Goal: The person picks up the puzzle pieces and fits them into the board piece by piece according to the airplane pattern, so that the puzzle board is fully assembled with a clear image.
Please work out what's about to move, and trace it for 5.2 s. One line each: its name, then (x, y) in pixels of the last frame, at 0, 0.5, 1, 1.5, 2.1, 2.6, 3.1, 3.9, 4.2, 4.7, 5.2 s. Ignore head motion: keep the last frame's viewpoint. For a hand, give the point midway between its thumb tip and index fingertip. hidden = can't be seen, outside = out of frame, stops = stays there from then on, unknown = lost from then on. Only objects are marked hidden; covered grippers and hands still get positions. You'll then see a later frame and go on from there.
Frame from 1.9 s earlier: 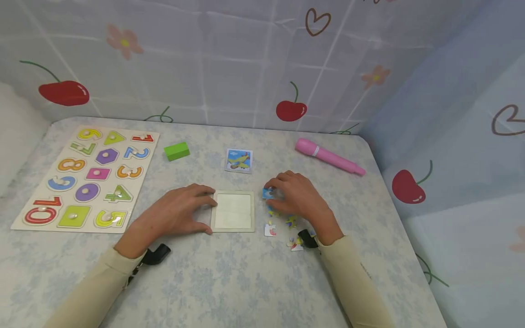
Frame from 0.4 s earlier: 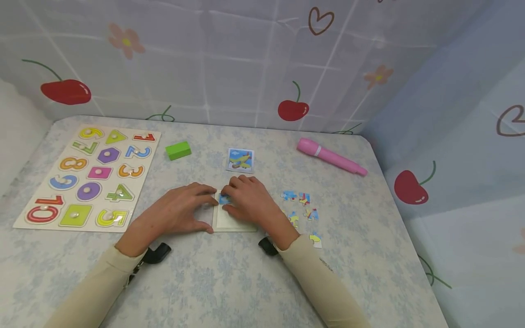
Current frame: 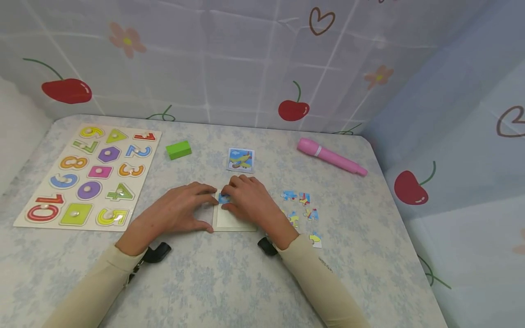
blue sky edge puzzle piece: (290, 195) (290, 195) (290, 195) (290, 195) (291, 195) (283, 195) (270, 194) (240, 197) (236, 197) stops
right hand: (225, 201) (242, 194) (273, 191) (285, 195) (291, 196) (286, 197) (273, 197) (245, 199) (241, 199) stops

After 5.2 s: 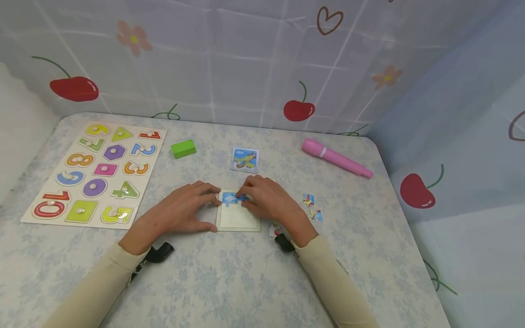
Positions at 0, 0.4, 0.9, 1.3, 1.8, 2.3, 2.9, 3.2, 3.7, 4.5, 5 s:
airplane tail corner puzzle piece: (309, 200) (309, 200) (309, 200) (309, 200) (309, 200) (308, 197) (289, 198) (279, 196) (264, 196) (251, 198) (251, 199)
right hand: (242, 201) (253, 199) (278, 197) (295, 196) (309, 196) (310, 200) (289, 200) (279, 199) (264, 198) (252, 201) (251, 202)

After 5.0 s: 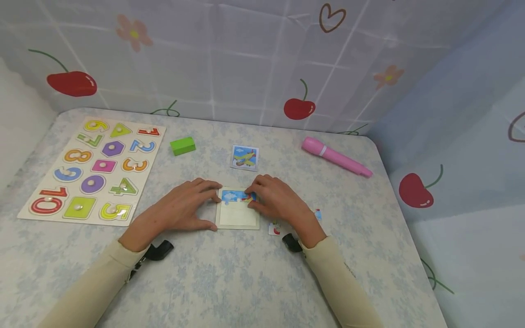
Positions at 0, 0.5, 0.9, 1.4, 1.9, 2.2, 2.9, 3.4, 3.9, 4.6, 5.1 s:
blue and yellow airplane nose puzzle piece: (279, 210) (279, 210) (279, 210) (279, 210) (279, 209) (275, 209) (251, 204) (236, 205) (229, 206) stops
right hand: (250, 200) (267, 197) (279, 203) (282, 211) (280, 211) (277, 211) (255, 205) (239, 206) (231, 209) (230, 209) (244, 204)

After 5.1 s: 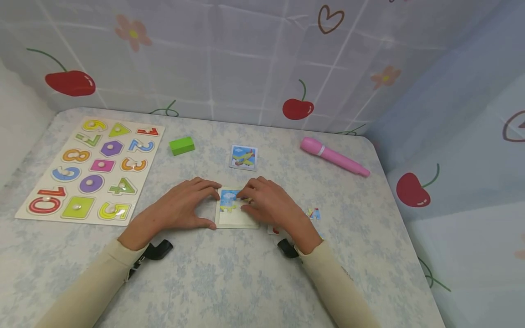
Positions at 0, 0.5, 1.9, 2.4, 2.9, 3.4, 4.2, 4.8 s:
yellow fuselage puzzle piece: (296, 217) (296, 217) (296, 217) (296, 220) (286, 214) (269, 209) (248, 208) (238, 208)
right hand: (243, 204) (264, 203) (295, 223) (295, 222) (286, 217) (269, 213) (248, 212) (238, 210)

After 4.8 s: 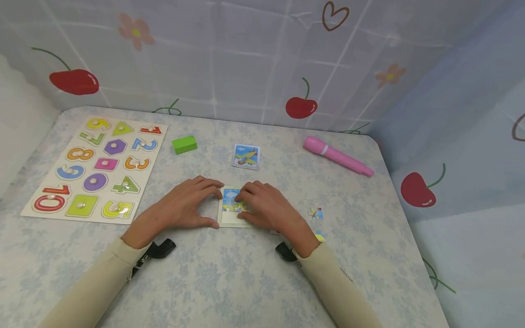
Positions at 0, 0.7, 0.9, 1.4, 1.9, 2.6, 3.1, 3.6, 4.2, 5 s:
blue puzzle piece with yellow tab: (317, 212) (317, 212) (317, 212) (317, 212) (317, 212) (317, 212) (318, 214) (313, 212) (295, 208) (265, 205)
right hand: (240, 209) (240, 209) (246, 207) (271, 204) (290, 204) (310, 211) (318, 217) (314, 215) (296, 210) (266, 207)

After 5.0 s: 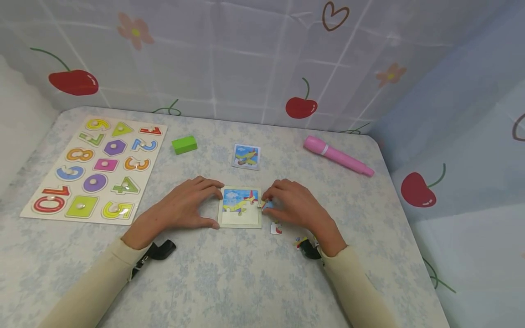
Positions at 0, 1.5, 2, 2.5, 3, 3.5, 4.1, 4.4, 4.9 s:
blue puzzle piece with yellow tab: (266, 205) (252, 208) (252, 207) (252, 207) (252, 207) (252, 207) hidden hidden hidden
white and red corner puzzle piece: (276, 229) (276, 229) (276, 229) (276, 229) (275, 229) (271, 226) (252, 222) (242, 220) (229, 220)
right hand: (266, 207) (253, 210) (270, 214) (276, 228) (277, 231) (272, 227) (253, 223) (243, 221) (232, 220)

